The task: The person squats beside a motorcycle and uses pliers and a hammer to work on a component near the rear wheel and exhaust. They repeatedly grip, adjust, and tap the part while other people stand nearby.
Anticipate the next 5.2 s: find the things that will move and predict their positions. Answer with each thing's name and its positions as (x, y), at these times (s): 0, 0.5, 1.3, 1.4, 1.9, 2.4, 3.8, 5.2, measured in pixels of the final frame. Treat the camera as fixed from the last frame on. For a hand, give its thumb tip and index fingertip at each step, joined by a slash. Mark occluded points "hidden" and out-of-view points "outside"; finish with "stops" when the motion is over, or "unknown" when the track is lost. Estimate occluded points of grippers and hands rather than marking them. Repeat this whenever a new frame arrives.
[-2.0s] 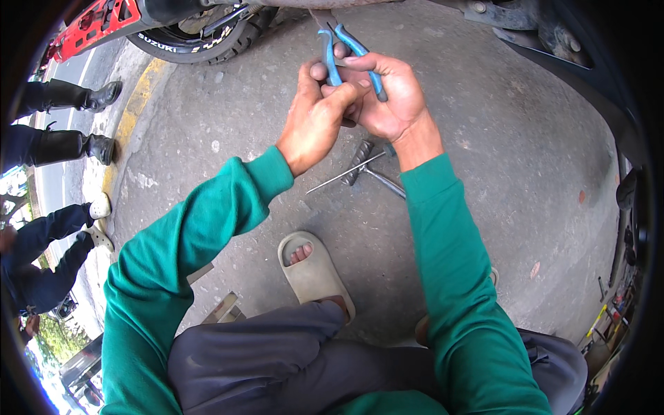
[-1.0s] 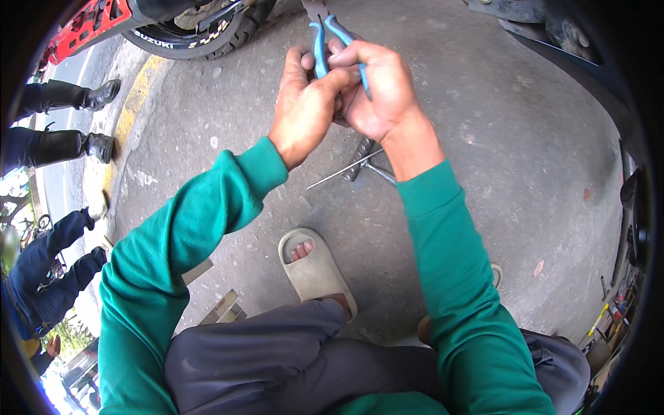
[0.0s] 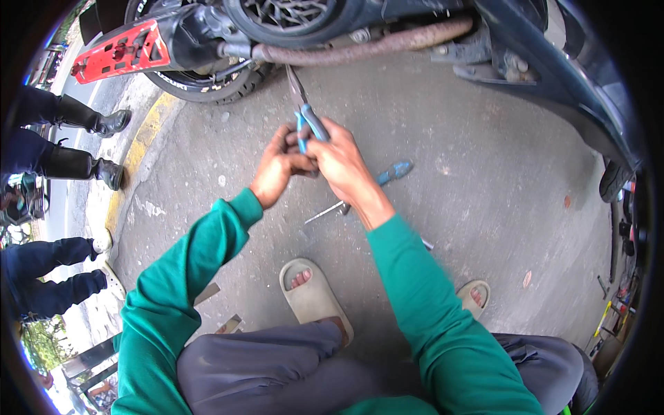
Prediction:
blue-handled long-nose pliers: (305, 111) (311, 107) (281, 105) (271, 106) (284, 103) (307, 108) (299, 105) (295, 94)
left hand: (310, 162)/(304, 127) (308, 144)/(305, 120) (238, 132)/(245, 139) (235, 123)/(247, 132) (251, 123)/(272, 121) (313, 120)/(320, 112) (292, 118)/(294, 109) (296, 112)/(294, 94)
right hand: (304, 145)/(299, 136) (327, 137)/(311, 120) (273, 120)/(273, 113) (260, 115)/(264, 112) (262, 112)/(259, 117) (298, 130)/(299, 132) (287, 124)/(289, 114) (285, 111)/(291, 105)

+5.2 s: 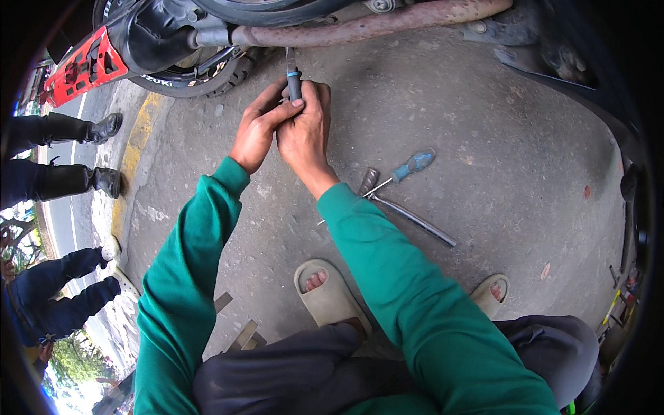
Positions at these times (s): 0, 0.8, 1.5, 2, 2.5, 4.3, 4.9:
blue-handled long-nose pliers: (294, 80) (295, 76) (303, 101) (305, 98) (304, 99) (292, 91) (294, 90)
left hand: (297, 102)/(293, 80) (299, 91)/(294, 73) (310, 122)/(299, 98) (310, 121)/(296, 92) (311, 122)/(294, 93) (318, 109)/(286, 113) (274, 100)/(302, 108)
right hand: (284, 101)/(290, 94) (285, 89)/(298, 83) (297, 131)/(304, 109) (292, 125)/(296, 113) (289, 130)/(297, 118) (292, 97)/(273, 103) (280, 109)/(269, 114)

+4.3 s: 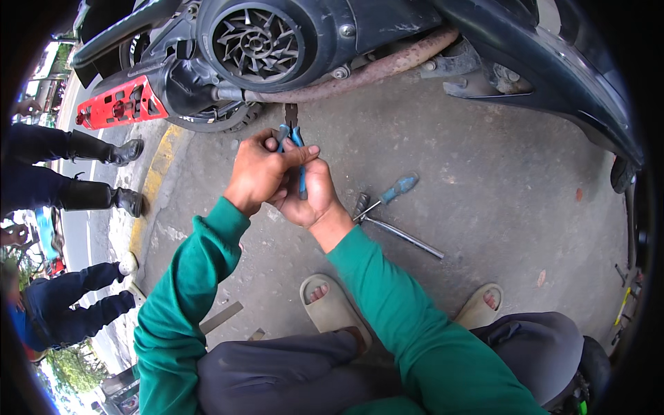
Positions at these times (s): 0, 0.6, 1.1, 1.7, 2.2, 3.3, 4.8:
blue-handled long-nose pliers: (292, 135) (293, 134) (311, 143) (336, 159) (354, 164) (419, 172) (409, 167)
left hand: (311, 148)/(288, 152) (279, 142)/(301, 147) (307, 152)/(317, 146) (265, 157)/(252, 150) (319, 206)/(308, 189) (352, 181)/(342, 173) (367, 194)/(370, 173)
right hand: (292, 139)/(278, 144) (283, 149)/(275, 153) (306, 165)/(323, 149) (320, 174)/(321, 170) (344, 157)/(342, 156) (424, 162)/(418, 160) (405, 163)/(403, 165)

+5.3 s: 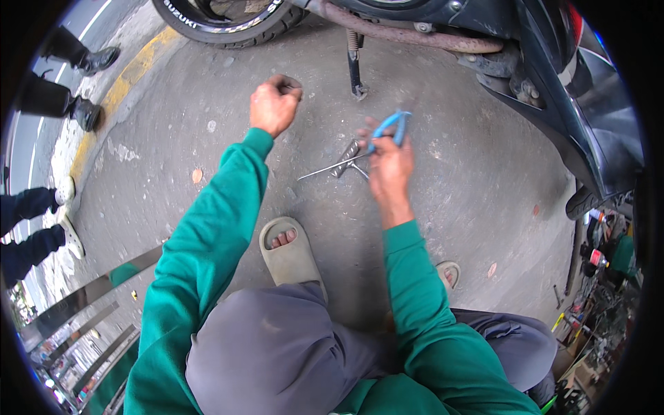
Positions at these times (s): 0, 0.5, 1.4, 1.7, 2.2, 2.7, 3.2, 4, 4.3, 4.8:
blue-handled long-nose pliers: (395, 121) (335, 102) (344, 94) (411, 115) (378, 115) (336, 63) (336, 64) (323, 52) (324, 51) (341, 57)
black motorcycle side stand with spring: (355, 66) (355, 66) (355, 66) (358, 50) hidden hidden hidden hidden hidden hidden
left hand: (299, 93)/(298, 88) (311, 61)/(309, 64) (330, 71)/(322, 67) (377, 82)/(365, 76) (239, 85)/(231, 61) (317, 56)/(321, 73) (320, 59)/(330, 70) (317, 38)/(322, 63) (333, 55)/(323, 70) (365, 73)/(356, 82)
right hand: (376, 139)/(385, 128) (328, 141)/(321, 114) (341, 137)/(337, 115) (397, 152)/(398, 135) (368, 142)/(366, 126) (337, 100)/(326, 73) (325, 95)/(318, 74) (305, 61)/(300, 62) (302, 68)/(293, 70) (326, 84)/(333, 91)

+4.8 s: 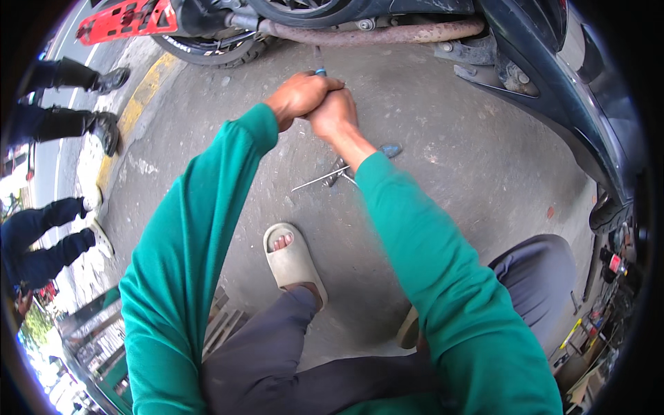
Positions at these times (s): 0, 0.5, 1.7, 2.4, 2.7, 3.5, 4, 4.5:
blue-handled long-nose pliers: (320, 71) (344, 92) (303, 81) (296, 72) (293, 72) (306, 65) (314, 78) (302, 77)
left hand: (340, 85)/(338, 94) (334, 130)/(309, 117) (315, 81)/(299, 85) (306, 73)/(291, 76) (302, 72)/(287, 80) (327, 62)/(300, 69) (326, 80)/(309, 84) (308, 78)/(298, 76)
right hand: (308, 99)/(319, 104) (339, 122)/(357, 105) (295, 115)/(322, 84) (280, 105)/(305, 86) (271, 94)/(300, 77) (282, 87)/(312, 70) (300, 111)/(322, 96) (299, 111)/(301, 92)

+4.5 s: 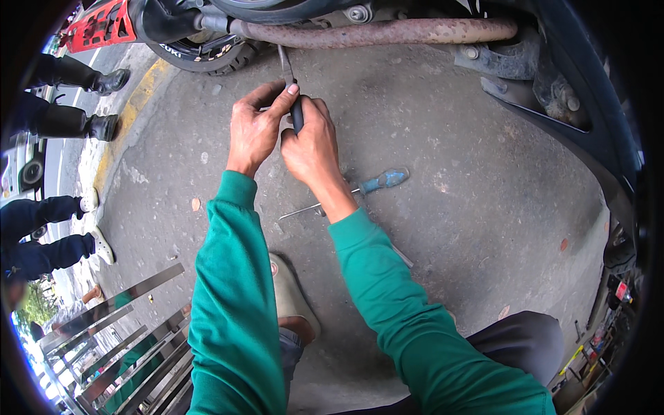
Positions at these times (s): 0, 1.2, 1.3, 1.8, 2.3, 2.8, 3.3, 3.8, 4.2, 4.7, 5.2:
blue-handled long-nose pliers: (292, 87) (273, 74) (275, 74) (277, 72) (274, 71) (271, 69) (289, 80) (292, 79) (296, 71) (298, 69) (287, 71)
left hand: (297, 89)/(288, 86) (279, 75)/(272, 66) (278, 74)/(274, 66) (278, 76)/(267, 69) (278, 76)/(266, 69) (276, 76)/(262, 67) (298, 83)/(279, 73) (297, 82)/(282, 73) (301, 76)/(287, 66) (302, 72)/(291, 60) (291, 77)/(276, 62)
right hand: (288, 128)/(292, 105) (248, 89)/(259, 86) (248, 91)/(268, 93) (241, 94)/(267, 96) (236, 100)/(258, 98) (259, 89)/(253, 87) (262, 123)/(287, 90) (280, 109)/(307, 94) (275, 106)/(300, 86) (278, 98)/(306, 85) (261, 101)/(276, 91)

